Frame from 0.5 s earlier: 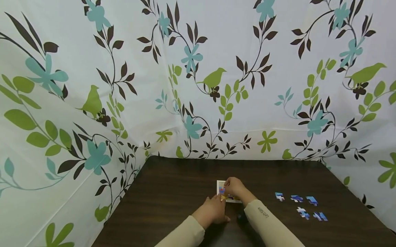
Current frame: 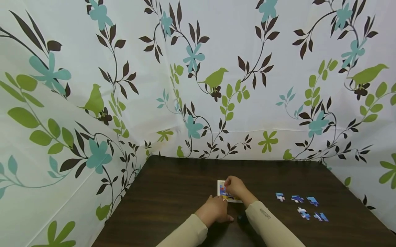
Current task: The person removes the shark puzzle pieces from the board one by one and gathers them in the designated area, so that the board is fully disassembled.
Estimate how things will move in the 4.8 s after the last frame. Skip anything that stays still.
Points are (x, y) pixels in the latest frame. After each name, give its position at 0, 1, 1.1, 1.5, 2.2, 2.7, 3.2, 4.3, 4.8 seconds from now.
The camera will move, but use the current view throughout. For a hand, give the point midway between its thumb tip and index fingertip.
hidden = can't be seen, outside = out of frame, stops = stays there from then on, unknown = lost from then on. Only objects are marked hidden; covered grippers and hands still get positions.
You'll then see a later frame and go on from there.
pink and blue puzzle piece: (223, 189) (279, 197) (283, 200) (288, 209) stops
right hand: (226, 192) (282, 196) (287, 200) (291, 209) (290, 212) (290, 211) (261, 196) (234, 199) (235, 199)

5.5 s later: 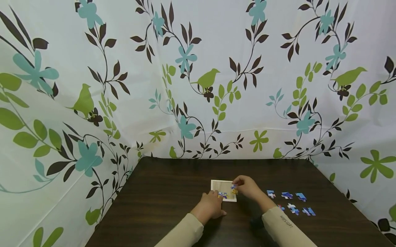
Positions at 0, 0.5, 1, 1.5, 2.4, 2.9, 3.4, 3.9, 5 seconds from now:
yellow, red and blue corner puzzle piece: (235, 189) (276, 197) (318, 225) (319, 228) stops
blue, white and yellow edge puzzle piece: (223, 195) (223, 195) (223, 195) (223, 195) (223, 195) (223, 195) (223, 195) (222, 195) (233, 191)
right hand: (235, 189) (276, 195) (314, 220) (316, 225) unknown

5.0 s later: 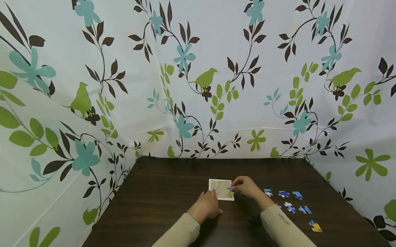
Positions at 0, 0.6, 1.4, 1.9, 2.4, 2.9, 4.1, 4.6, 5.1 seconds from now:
blue, white and yellow edge puzzle piece: (231, 190) (285, 199) (299, 223) (298, 223) (298, 224) hidden (299, 225) stops
right hand: (233, 191) (286, 197) (300, 223) (299, 223) (298, 222) (264, 197) (215, 196) stops

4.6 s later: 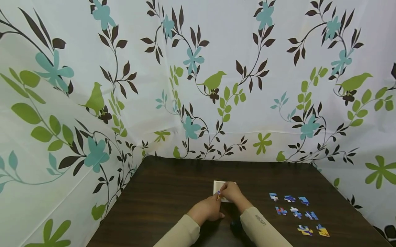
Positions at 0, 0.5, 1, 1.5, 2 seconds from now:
yellow and blue corner puzzle piece: (219, 194) (219, 194) (227, 191) (283, 202) (293, 225)
right hand: (220, 197) (220, 197) (229, 191) (282, 201) (294, 224)

